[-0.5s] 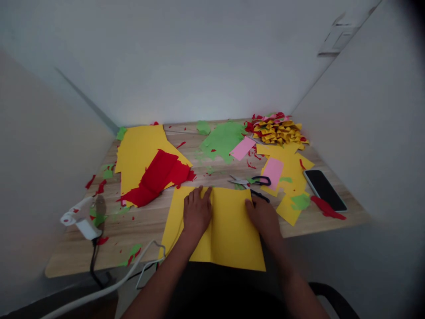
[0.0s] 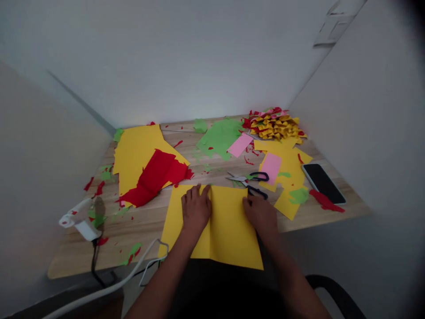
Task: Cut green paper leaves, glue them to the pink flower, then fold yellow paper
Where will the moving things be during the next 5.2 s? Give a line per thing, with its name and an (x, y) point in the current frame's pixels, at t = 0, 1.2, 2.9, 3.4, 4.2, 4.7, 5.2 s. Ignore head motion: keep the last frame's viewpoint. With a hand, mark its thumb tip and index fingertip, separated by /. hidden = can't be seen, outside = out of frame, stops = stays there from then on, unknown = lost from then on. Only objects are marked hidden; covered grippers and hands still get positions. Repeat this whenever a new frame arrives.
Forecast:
yellow paper sheet: (227, 225) (226, 225) (226, 217) (228, 217) (230, 212) stops
left hand: (205, 197)/(208, 186) (206, 202)/(207, 188) (250, 286)/(249, 266) unknown
right hand: (245, 198)/(245, 205) (247, 203)/(247, 211) (249, 204)/(252, 216) stops

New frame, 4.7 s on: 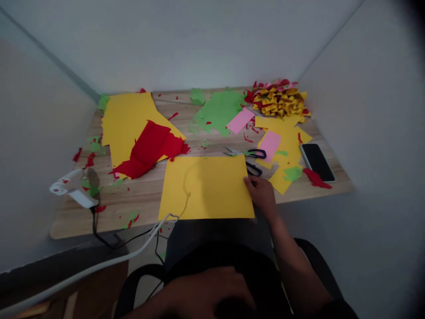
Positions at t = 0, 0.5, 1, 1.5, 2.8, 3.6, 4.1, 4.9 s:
yellow paper sheet: (224, 187) (224, 188) (225, 190) (229, 187) (250, 194) (221, 180) (221, 192) (216, 181)
yellow paper half sheet: hidden hidden (180, 185) (181, 186) (185, 186) (131, 141) stops
left hand: outside outside (203, 182)/(204, 169) (200, 179)/(202, 166) (197, 210)/(199, 186) (125, 155)/(100, 140) (209, 219)/(218, 198) (201, 192)/(188, 176)
right hand: (245, 178)/(247, 189) (245, 178)/(246, 189) (244, 182)/(245, 192) (244, 185)/(245, 196) (264, 201)/(262, 209) (239, 179)/(239, 170) (239, 194)/(235, 188) (232, 183)/(233, 178)

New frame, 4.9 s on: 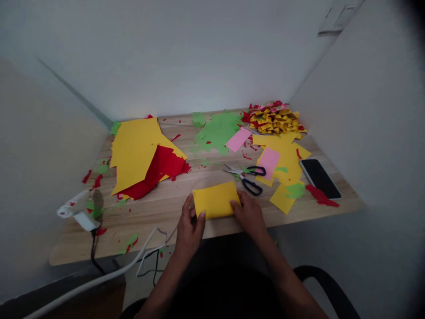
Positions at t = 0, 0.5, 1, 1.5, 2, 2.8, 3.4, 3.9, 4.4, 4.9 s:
yellow paper sheet: (216, 200) (219, 203) (215, 203) (213, 198) (216, 196) (223, 222) (223, 205) (224, 205) (211, 164) (208, 164)
left hand: (201, 212)/(189, 196) (204, 213)/(194, 197) (212, 228)/(214, 227) (210, 207)/(211, 202) (214, 210)/(214, 200) (209, 231)/(210, 220) (223, 217)/(209, 195) (216, 219)/(218, 202) (208, 162)/(205, 160) (205, 161)/(202, 150)
right hand: (233, 202)/(234, 197) (237, 206)/(241, 189) (241, 228)/(237, 229) (234, 202)/(234, 202) (240, 211)/(240, 208) (241, 228)/(231, 201) (233, 212)/(221, 195) (226, 203)/(228, 187) (211, 157)/(211, 156) (209, 152)/(210, 156)

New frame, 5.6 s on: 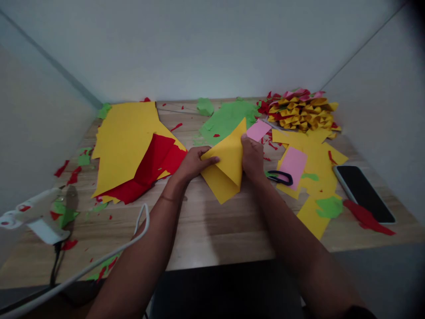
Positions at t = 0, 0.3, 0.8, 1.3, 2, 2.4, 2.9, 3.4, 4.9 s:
yellow paper sheet: (226, 164) (229, 165) (226, 160) (226, 164) (226, 170) (221, 200) (217, 203) (208, 203) outside
left hand: (220, 160)/(216, 160) (226, 163)/(221, 164) (219, 151)/(213, 160) (220, 153)/(214, 162) (222, 161)/(220, 156) (216, 150)/(220, 147) (216, 149)/(216, 154) (217, 151)/(214, 156) outside
right hand: (243, 132)/(245, 149) (246, 131)/(243, 142) (228, 143)/(229, 144) (237, 136)/(237, 140) (243, 133)/(246, 149) (217, 151)/(220, 167) (211, 155)/(219, 167) (208, 161)/(215, 168) outside/(287, 287)

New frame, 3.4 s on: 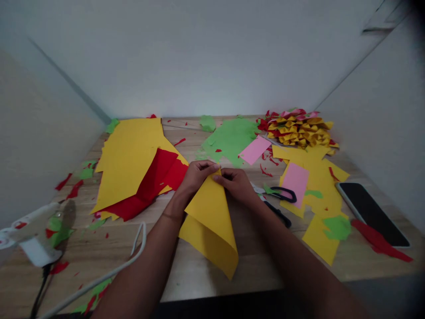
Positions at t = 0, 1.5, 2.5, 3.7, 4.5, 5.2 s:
yellow paper sheet: (211, 222) outside hidden hidden hidden (218, 298)
left hand: (221, 167)/(217, 172) outside unknown
right hand: (212, 177)/(218, 184) outside unknown

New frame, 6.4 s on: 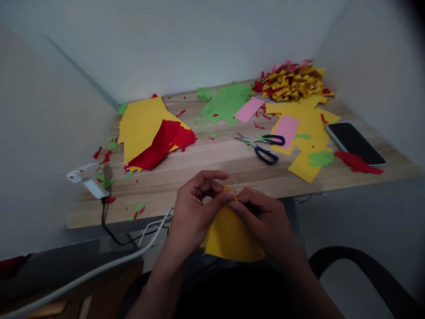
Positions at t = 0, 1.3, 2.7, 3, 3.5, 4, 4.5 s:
yellow paper sheet: (231, 232) (238, 198) (237, 169) stops
left hand: (235, 192)/(228, 178) (219, 173)/(206, 155) (215, 181)/(218, 175) (241, 203)/(244, 182) (237, 198)/(244, 178) (239, 197)/(247, 180) (232, 202)/(241, 185)
right hand: (231, 203)/(232, 212) (249, 168)/(258, 142) (244, 170)/(251, 176) (243, 168)/(253, 176) (240, 160)/(248, 167) stops

